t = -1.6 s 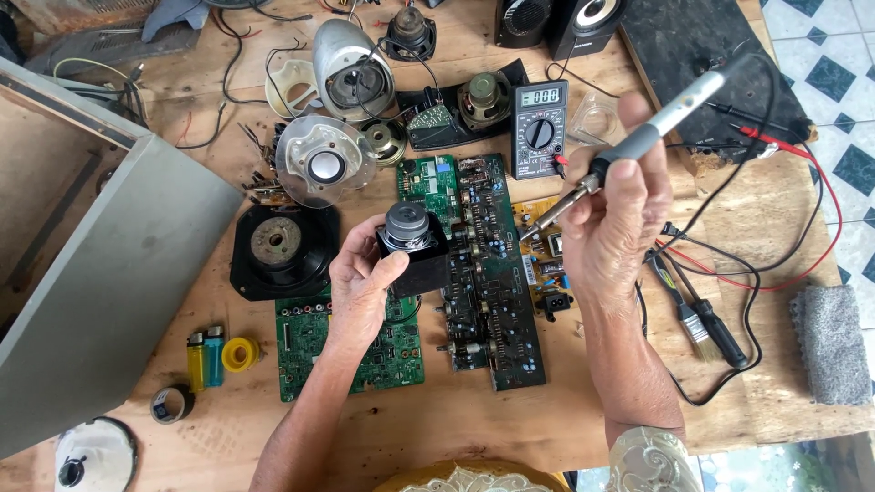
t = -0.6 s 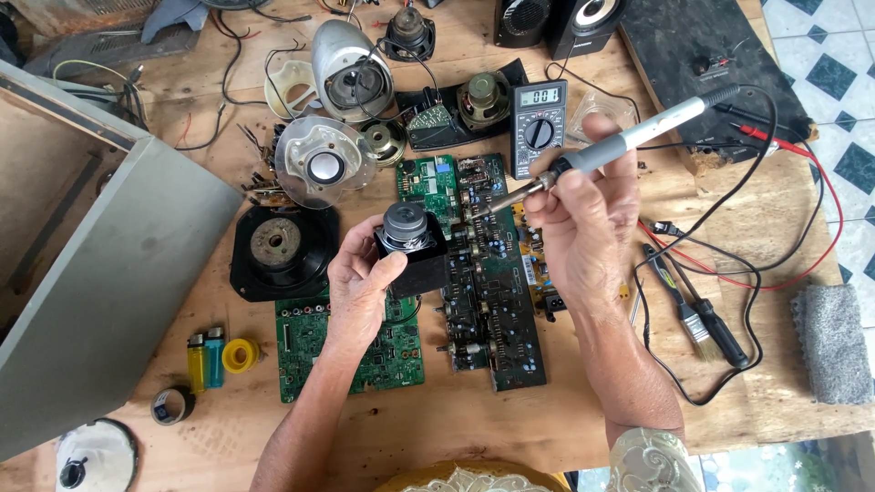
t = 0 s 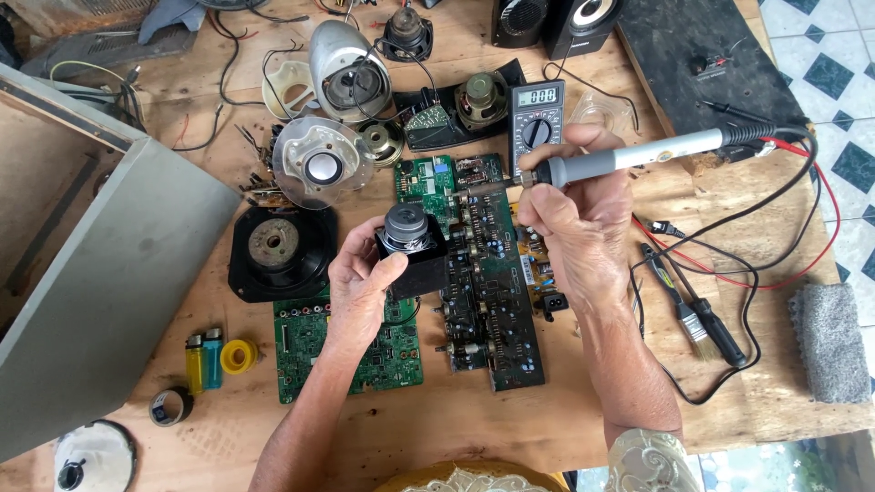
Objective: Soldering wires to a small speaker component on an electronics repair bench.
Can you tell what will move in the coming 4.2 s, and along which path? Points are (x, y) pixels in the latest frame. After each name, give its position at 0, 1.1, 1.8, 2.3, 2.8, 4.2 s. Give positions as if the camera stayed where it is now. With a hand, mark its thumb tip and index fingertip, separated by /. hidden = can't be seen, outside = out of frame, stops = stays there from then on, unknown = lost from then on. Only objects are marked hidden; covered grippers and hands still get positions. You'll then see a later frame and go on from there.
grey soldering iron: (614, 160) (566, 165) (540, 179) (582, 174) (841, 231) (752, 266)
right hand: (534, 183)/(572, 133) (504, 190)/(512, 172) (470, 212)/(483, 192) (529, 197)/(539, 179) (792, 244)/(792, 206) (787, 269)/(740, 236)

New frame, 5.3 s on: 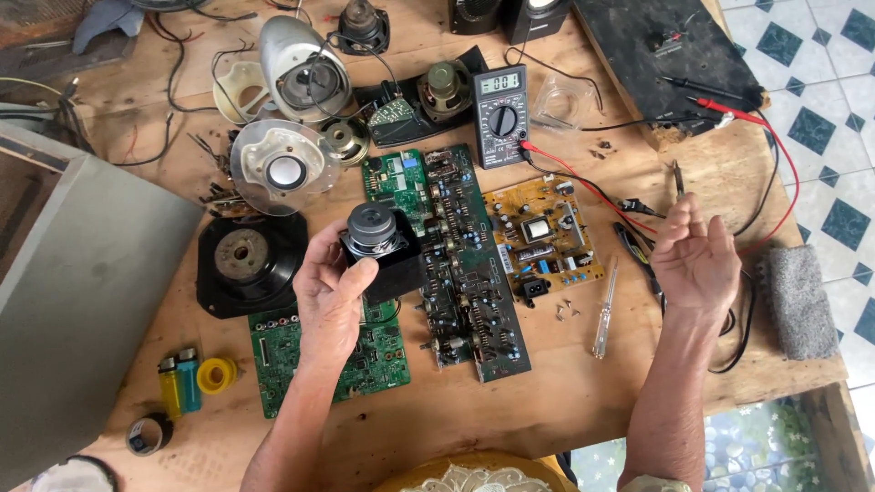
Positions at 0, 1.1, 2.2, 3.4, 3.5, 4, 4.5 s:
grey soldering iron: (682, 205) (677, 246) stops
small square speaker driver: (372, 230) (382, 236) (417, 249) (397, 253) (394, 259) (385, 269) (381, 274)
small black speaker enclosure: (390, 264) (399, 267) (386, 269) (389, 285) (384, 289) (397, 284) (399, 281)
left hand: (372, 266)/(351, 223) (385, 273)/(359, 219) (424, 285)/(391, 227) (402, 304)/(363, 227) (396, 307)/(363, 229) (392, 307)/(358, 230) (392, 312)/(359, 240)
right hand: (719, 220)/(690, 199) (440, 203)/(427, 177) (422, 257)/(397, 212) (419, 272)/(405, 202) (419, 274)/(399, 228) (403, 288)/(381, 245) (400, 314)/(360, 246)

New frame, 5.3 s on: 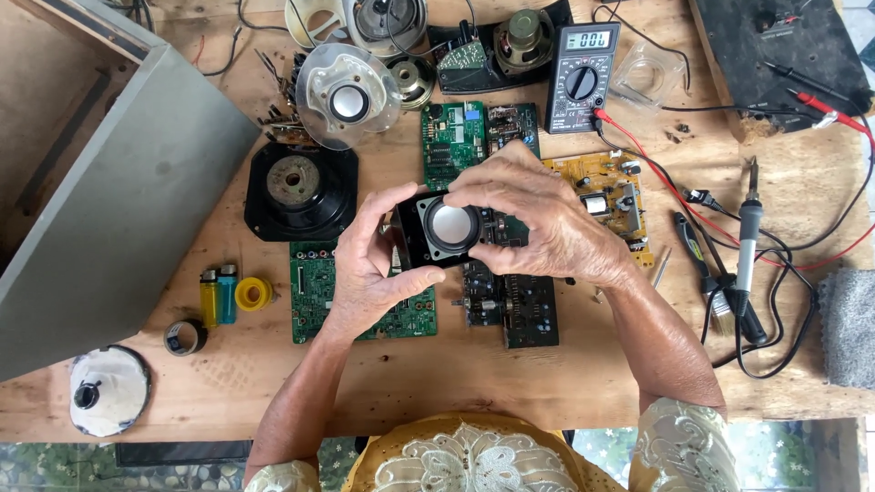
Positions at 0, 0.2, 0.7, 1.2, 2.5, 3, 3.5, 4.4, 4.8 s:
small square speaker driver: (450, 225) (446, 227) (444, 230) (389, 189) hidden (381, 208) (408, 252) (460, 265) (461, 294)
small black speaker enclosure: (425, 234) (423, 235) (420, 239) (404, 215) (354, 157) (391, 214) (406, 259) (404, 281) (409, 284)
left hand: (445, 275)/(411, 184) (447, 275)/(413, 187) (448, 272)/(418, 194) (375, 233)/(356, 160) (274, 163)/(303, 118) (391, 262)/(321, 171) (429, 302)/(359, 232) (430, 330)/(393, 234) (419, 331)/(397, 225)
right hand: (464, 252)/(445, 197) (459, 253)/(444, 202) (464, 252)/(435, 209) (463, 224)/(457, 160) (407, 222)/(414, 231) (420, 258)/(423, 260) (433, 226)/(407, 199) (447, 234)/(455, 245) (462, 242)/(465, 281)

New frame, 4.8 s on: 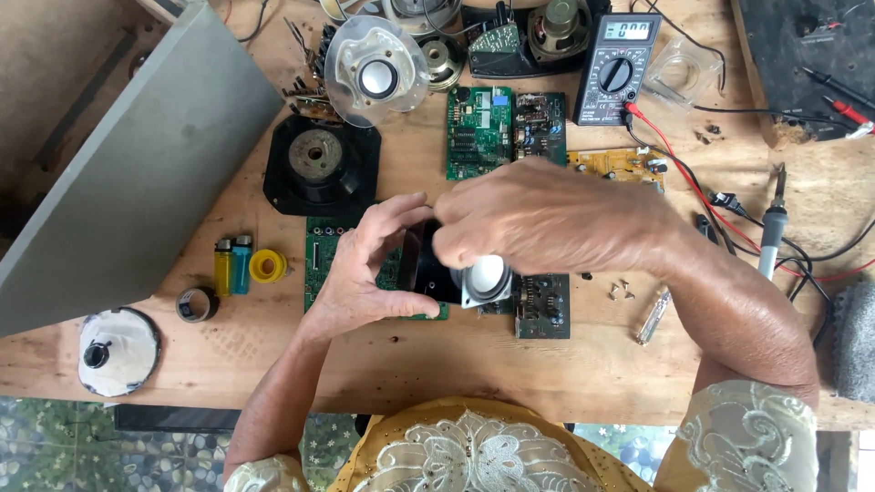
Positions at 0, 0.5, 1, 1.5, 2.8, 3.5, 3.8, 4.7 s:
small square speaker driver: (485, 276) (463, 284) (459, 267) (451, 248) (429, 221) (444, 237) (443, 241) (449, 245)
small black speaker enclosure: (431, 264) (423, 275) (431, 268) (439, 270) (425, 225) (434, 237) (434, 243) (442, 248)
left hand: (438, 312)/(423, 203) (445, 311)/(420, 215) (433, 302)/(421, 211) (404, 279)/(428, 209) (429, 269)/(400, 184) (441, 280)/(407, 197) (445, 285)/(408, 205) (445, 288)/(411, 207)
right hand: (490, 224)/(492, 263) (435, 264)/(421, 263) (481, 285)/(423, 249) (478, 261)/(429, 240) (443, 244)/(433, 211) (461, 260)/(432, 206) (456, 269)/(431, 210) (457, 279)/(444, 210)

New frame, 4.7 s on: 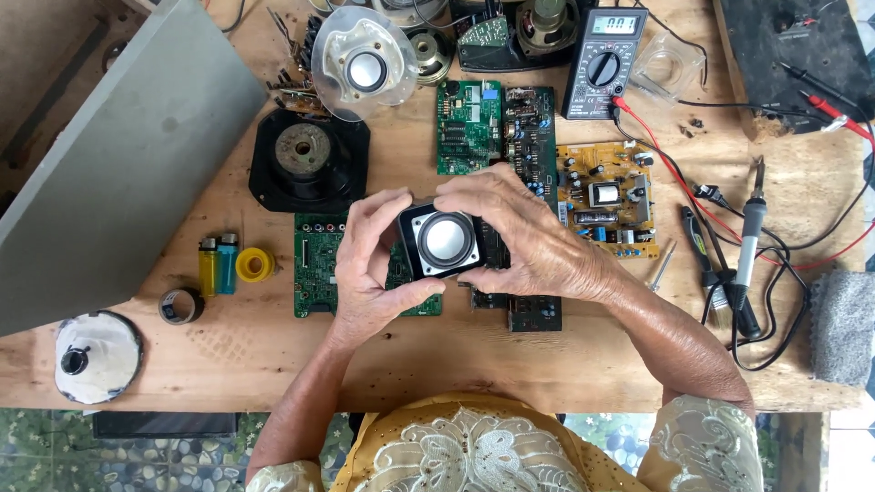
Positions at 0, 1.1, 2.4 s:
small square speaker driver: (446, 239) (431, 259) (415, 149)
small black speaker enclosure: (439, 242) (428, 259) (413, 151)
left hand: (442, 282)/(407, 200) (403, 268)/(387, 215) (366, 248)/(366, 220)
right hand: (453, 273)/(441, 203) (451, 283)/(424, 228) (426, 186)/(421, 122)

